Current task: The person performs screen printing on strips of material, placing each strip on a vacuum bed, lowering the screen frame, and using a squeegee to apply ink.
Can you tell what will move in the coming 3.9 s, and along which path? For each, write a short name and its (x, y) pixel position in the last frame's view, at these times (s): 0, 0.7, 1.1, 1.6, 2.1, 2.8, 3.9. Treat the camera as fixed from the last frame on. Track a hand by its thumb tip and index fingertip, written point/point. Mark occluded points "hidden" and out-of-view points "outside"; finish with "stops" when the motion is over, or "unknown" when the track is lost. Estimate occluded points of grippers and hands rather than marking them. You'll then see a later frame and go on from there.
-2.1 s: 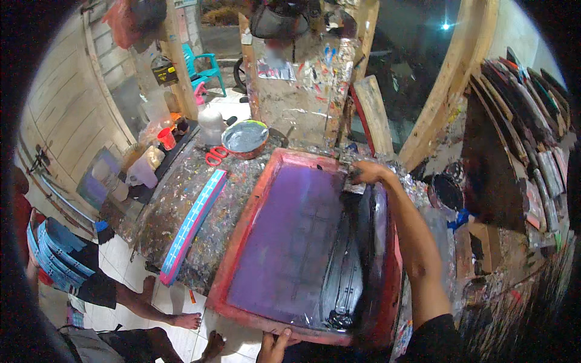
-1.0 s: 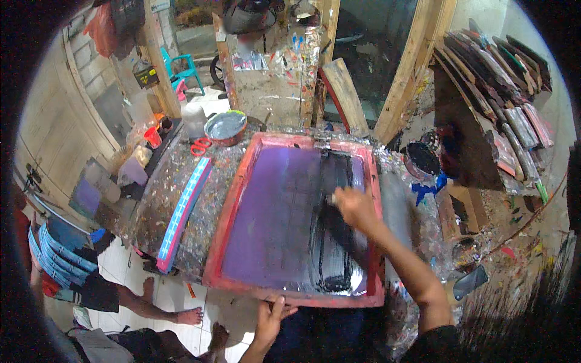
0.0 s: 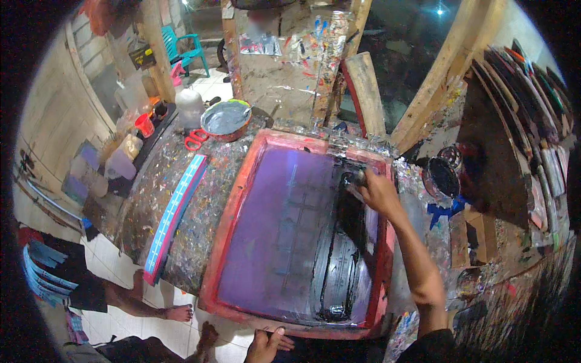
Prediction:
red-framed purple printing screen: (300, 234) (305, 235) (320, 243) (348, 180) (349, 141) (349, 92) (379, 96)
small squeegee: (354, 180) (332, 310) (365, 305) (422, 234) (477, 102) hidden hidden
blue patterned strip: hidden hidden hidden hidden hidden (258, 262) (215, 274)
left hand: (278, 321)/(281, 324) (274, 323)/(279, 330) (279, 322)/(273, 305) (372, 183)/(391, 181) (384, 162)/(402, 165) (231, 198)/(237, 219) (324, 299)/(331, 274)
right hand: (361, 186)/(368, 175) (341, 315)/(337, 306) (349, 310)/(377, 306) (460, 132)/(473, 160) (467, 78)/(477, 118) (454, 40)/(440, 33) (476, 18)/outside

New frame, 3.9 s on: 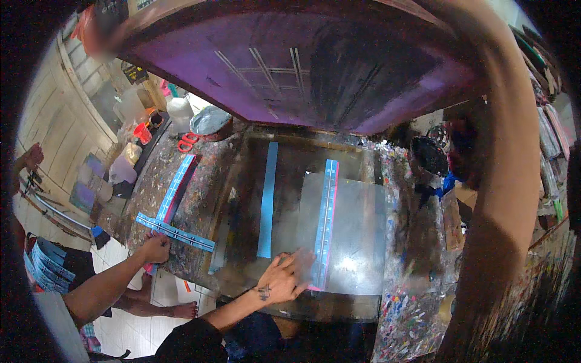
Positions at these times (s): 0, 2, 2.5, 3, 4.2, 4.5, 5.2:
red-framed purple printing screen: (304, 73) hidden (301, 85) (290, 226) (291, 224) (286, 224) (274, 112)
small squeegee: hidden hidden hidden (316, 282) (311, 297) (313, 300) (393, 52)
blue patterned strip: (324, 222) (324, 222) (324, 222) hidden hidden hidden (359, 181)
translucent plastic sheet: (345, 234) (345, 234) (346, 234) (424, 242) stops
left hand: (309, 283)/(314, 258) (292, 279)/(292, 258) (356, 275)/(357, 252) (257, 305)/(254, 291) (264, 316)/(267, 313) (256, 315)/(247, 299) (348, 178)/(358, 176)

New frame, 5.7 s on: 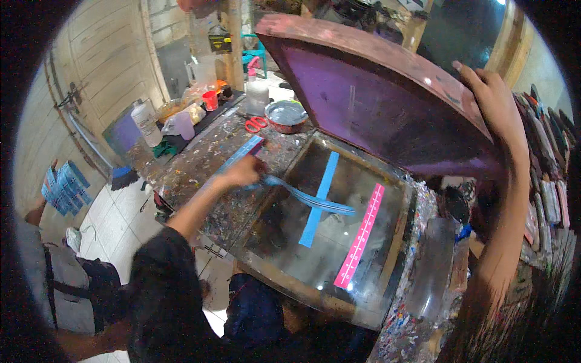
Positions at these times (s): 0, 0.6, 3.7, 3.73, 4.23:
red-framed purple printing screen: (377, 104) (390, 109) (320, 222) stops
small squeegee: hidden hidden (336, 279) (339, 280) (376, 182)
blue patterned strip: (307, 198) (240, 177) hidden hidden hidden
left hand: (257, 178)/(263, 173) (419, 330)/(439, 315) (279, 287)/(276, 277) (278, 287)/(275, 278) (275, 299)/(273, 292)
right hand: (469, 85)/(452, 62) (470, 81)/(462, 64) (337, 291)/(348, 281) (338, 293)/(347, 283) (378, 187)/(378, 178)

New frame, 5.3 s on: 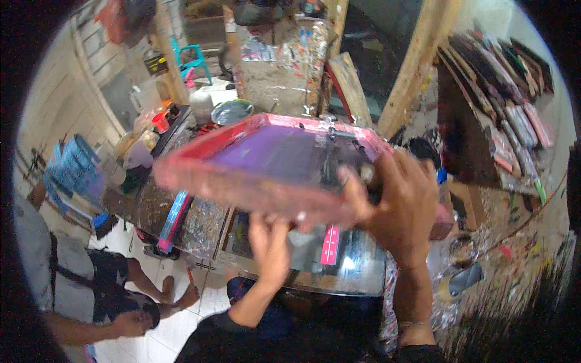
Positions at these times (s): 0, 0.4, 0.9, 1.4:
red-framed purple printing screen: (295, 168) (285, 110) (316, 73) (320, 72)
small squeegee: (368, 174) (401, 80) hidden hidden
pink patterned strip: hidden (379, 152) (258, 189) (205, 196)
left hand: (298, 216)/(302, 207) (363, 149)/(374, 147) (215, 184)/(219, 179) (393, 253)/(392, 242)
right hand: (351, 183)/(381, 179) (382, 70)/(406, 81) (393, 31)/(401, 32) (415, 36)/(394, 21)

